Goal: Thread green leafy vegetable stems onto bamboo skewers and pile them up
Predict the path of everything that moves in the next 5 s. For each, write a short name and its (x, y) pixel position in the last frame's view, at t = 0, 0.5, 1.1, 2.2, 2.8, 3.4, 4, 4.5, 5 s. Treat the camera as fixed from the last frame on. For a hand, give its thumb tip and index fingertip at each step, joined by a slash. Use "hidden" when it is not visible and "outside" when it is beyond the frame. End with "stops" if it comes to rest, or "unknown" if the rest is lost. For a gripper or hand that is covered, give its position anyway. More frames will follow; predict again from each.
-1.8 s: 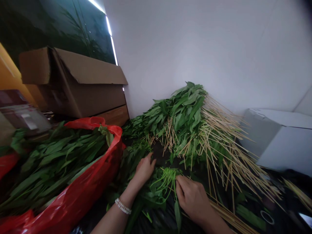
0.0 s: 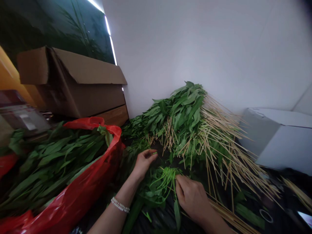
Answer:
bamboo skewer with leafy greens: (171, 174) (171, 173) (173, 172) (175, 169) (173, 169) (173, 168) (164, 150) (167, 138) (164, 135)
leafy green stem: (153, 155) (150, 159) (156, 162) (162, 163) (161, 163) (164, 165) hidden hidden hidden
left hand: (158, 155)/(157, 151) (152, 150)/(153, 145) (161, 156)/(162, 152) (169, 162)/(168, 162) (165, 160)/(166, 163) (168, 161)/(170, 163) (162, 159)/(159, 148) (168, 172)/(168, 163) (166, 172)/(169, 168)
right hand: (179, 182)/(177, 188) (179, 182)/(177, 187) (180, 180)/(178, 184) (184, 178)/(178, 175) (183, 178)/(177, 176) (183, 179)/(177, 177) (191, 170)/(187, 166) (193, 162)/(186, 157) (193, 147)/(188, 148)

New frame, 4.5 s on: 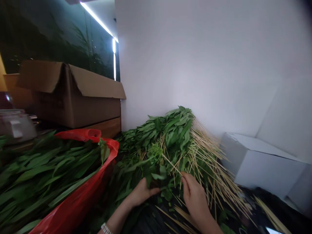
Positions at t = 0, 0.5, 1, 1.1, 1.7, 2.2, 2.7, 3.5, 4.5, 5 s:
bamboo skewer with leafy greens: (162, 155) (159, 152) (217, 124) (221, 122) (189, 115) stops
bundle of bare bamboo skewers: (184, 220) (184, 220) (184, 220) (184, 220) (184, 220) (184, 220) outside outside outside outside
left hand: (161, 191)/(162, 181) (160, 190)/(161, 186) (161, 190)/(163, 187) (160, 190)/(162, 186) (157, 191)/(160, 186) (161, 188)/(162, 184) (164, 186)/(163, 185) outside outside outside
right hand: (185, 179)/(180, 175) (186, 165)/(182, 166) (228, 155)/(224, 155) (230, 154)/(226, 154) (196, 108)/(198, 107) (243, 189)/(237, 186) outside outside outside outside

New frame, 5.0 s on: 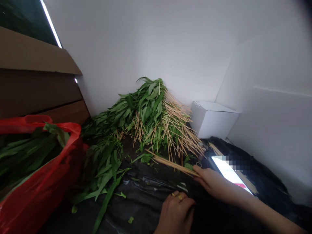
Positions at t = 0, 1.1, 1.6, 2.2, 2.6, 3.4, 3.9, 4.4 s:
bundle of bare bamboo skewers: (188, 171) (214, 161) (179, 178) (174, 172) (179, 174) stops
left hand: (190, 210)/(197, 209) (212, 220)/(202, 187) (214, 226)/(206, 190) (200, 225)/(205, 220) (114, 159)/(118, 158) (106, 147)/(107, 136) (104, 153)/(106, 144) (116, 156)/(114, 151)
right hand: (196, 177)/(195, 180) (217, 167)/(219, 169) (187, 180)/(184, 181) (172, 168)/(171, 170) (142, 167)/(143, 169) (146, 169)/(142, 171) (146, 168)/(142, 170) (148, 165)/(145, 168)

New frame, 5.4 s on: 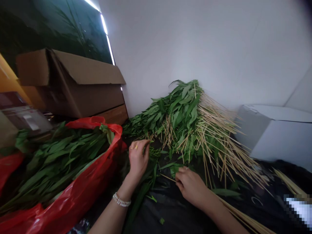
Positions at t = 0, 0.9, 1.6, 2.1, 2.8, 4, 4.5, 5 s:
bamboo skewer with a few stems: (174, 181) (166, 166) (173, 161) (173, 161) (173, 162) (172, 165) (175, 164) (175, 164)
leafy green stem: (149, 150) (157, 160) (156, 161) (156, 160) (157, 160) (160, 165) (167, 171) (171, 169)
left hand: (149, 146)/(151, 142) (162, 152)/(162, 151) (162, 152)/(164, 150) (164, 154)/(167, 152) (164, 154)/(166, 152) (163, 159)/(162, 158) (166, 162)/(166, 158) (171, 189)/(177, 189)
right hand: (180, 181)/(179, 185) (179, 177)/(168, 166) (185, 172)/(176, 161) (185, 173)/(175, 162) (185, 172)/(176, 162) (181, 174)/(174, 166) (184, 172)/(177, 168) (185, 173)/(179, 170)

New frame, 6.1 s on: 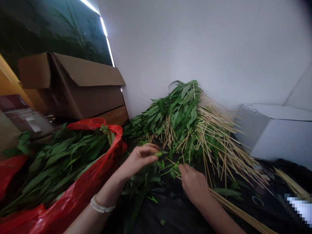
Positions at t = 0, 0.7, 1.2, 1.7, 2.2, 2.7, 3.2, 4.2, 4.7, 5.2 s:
leafy green stem: (156, 158) (156, 162) (158, 164) (157, 163) (157, 165) (161, 165) (166, 169) (163, 170) (164, 170) hidden
leafy green stem: hidden hidden hidden hidden hidden hidden hidden (145, 148) (149, 149) (152, 153)
left hand: (159, 158)/(160, 156) (160, 154)/(161, 151) (163, 156)/(164, 156) (161, 156)/(162, 158) (161, 156)/(162, 157) (166, 159)/(166, 163) (168, 162)/(169, 163) (147, 142)/(148, 142) (149, 151)/(152, 143) (154, 149)/(155, 150)
right hand: (187, 173)/(180, 170) (183, 169)/(178, 166) (183, 170)/(178, 167) (182, 170)/(176, 167) (182, 171)/(177, 169) (181, 171)/(176, 171) (178, 170)/(174, 168) (182, 173)/(175, 169) (183, 173)/(177, 169) (183, 168)/(179, 166)

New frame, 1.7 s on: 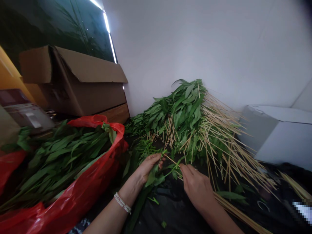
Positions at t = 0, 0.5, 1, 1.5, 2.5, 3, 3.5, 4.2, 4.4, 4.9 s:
leafy green stem: (158, 163) (159, 165) (163, 165) (168, 169) (165, 170) (166, 170) hidden hidden hidden hidden
leafy green stem: hidden hidden hidden hidden (146, 147) (150, 149) (154, 153) (158, 153) stops
left hand: (163, 156)/(164, 157) (164, 156)/(164, 157) (168, 159)/(168, 163) (171, 162)/(172, 163) (149, 141)/(150, 141) (151, 150)/(154, 143) (156, 149)/(156, 149) (160, 151)/(163, 149) (161, 151)/(163, 152) (163, 152)/(164, 152)

